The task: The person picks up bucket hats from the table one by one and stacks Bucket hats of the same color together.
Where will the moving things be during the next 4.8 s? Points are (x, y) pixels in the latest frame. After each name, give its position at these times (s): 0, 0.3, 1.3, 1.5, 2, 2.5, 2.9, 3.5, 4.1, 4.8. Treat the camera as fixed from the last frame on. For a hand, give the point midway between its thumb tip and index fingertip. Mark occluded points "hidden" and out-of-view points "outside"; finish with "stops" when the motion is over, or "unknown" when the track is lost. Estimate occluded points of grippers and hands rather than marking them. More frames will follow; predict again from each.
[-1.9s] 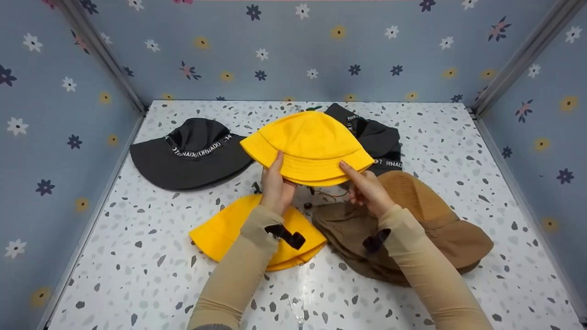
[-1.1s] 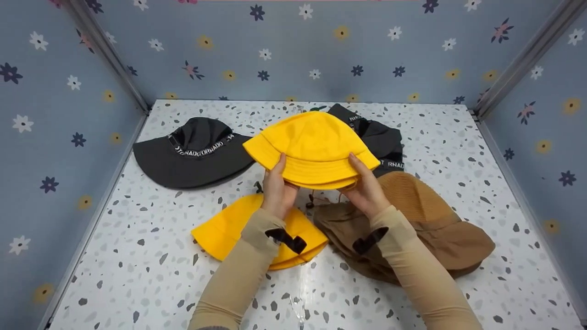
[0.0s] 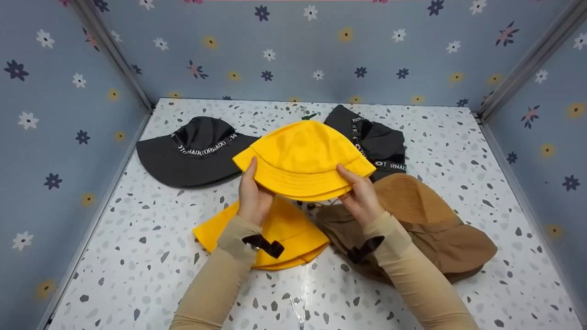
yellow bucket hat: (305, 159) (300, 162) (276, 193) (272, 200) (263, 215) (262, 220) (263, 223) (266, 223) stops
left hand: (253, 149) (240, 148) (222, 174) (222, 180) (218, 195) (218, 199) (220, 202) (241, 204) unknown
right hand: (331, 157) (327, 164) (317, 175) (310, 181) (297, 196) (295, 205) (295, 208) (287, 216) (285, 228) (283, 230)

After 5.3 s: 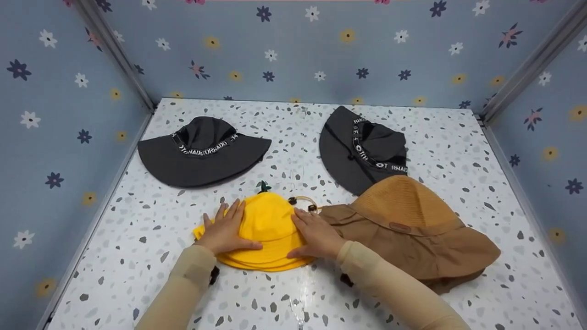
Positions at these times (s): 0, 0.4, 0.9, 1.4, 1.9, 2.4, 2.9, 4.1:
yellow bucket hat: (267, 227) (267, 226) (250, 220) stops
black bucket hat with lettered band: (362, 149) (362, 149) (362, 149) (362, 149) (362, 149) (362, 149) (362, 148) (355, 137)
left hand: (247, 217) (246, 216) (257, 199) (286, 169) (301, 163) (314, 154) (318, 153) (313, 152)
right hand: (283, 230) (284, 226) (301, 198) (358, 149) (398, 142) (395, 156) (392, 162) (388, 151)

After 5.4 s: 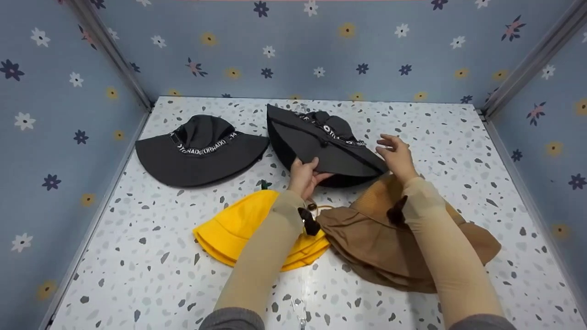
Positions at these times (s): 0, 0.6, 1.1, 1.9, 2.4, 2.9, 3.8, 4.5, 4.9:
left hand: (307, 148) (301, 150) (304, 151) (271, 152) (259, 149) (234, 144) (178, 173) (185, 170) (176, 174)
right hand: (373, 137) (350, 151) (347, 156) (359, 158) (357, 160) (351, 159) (337, 162) (333, 166) (332, 166)

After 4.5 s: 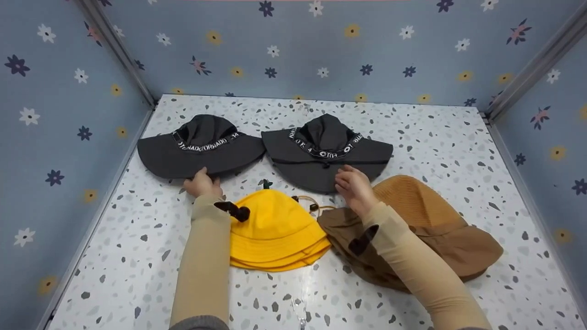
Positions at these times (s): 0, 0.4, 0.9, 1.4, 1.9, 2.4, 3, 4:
black bucket hat with lettered band: (203, 147) (199, 150) (192, 150) (191, 150) (208, 147) (228, 140) (264, 134) (307, 139)
left hand: (187, 168) (179, 172) (173, 173) (172, 172) (188, 168) (209, 164) (238, 159) (275, 164)

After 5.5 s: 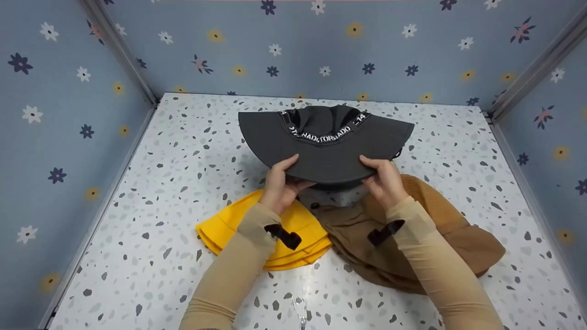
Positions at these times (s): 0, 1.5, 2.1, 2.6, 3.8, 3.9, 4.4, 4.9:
left hand: (293, 151) (298, 148) (276, 144) (282, 145) (278, 156) (279, 157) (277, 159) (278, 162)
right hand: (354, 147) (373, 143) (383, 141) (380, 146) (375, 153) stops

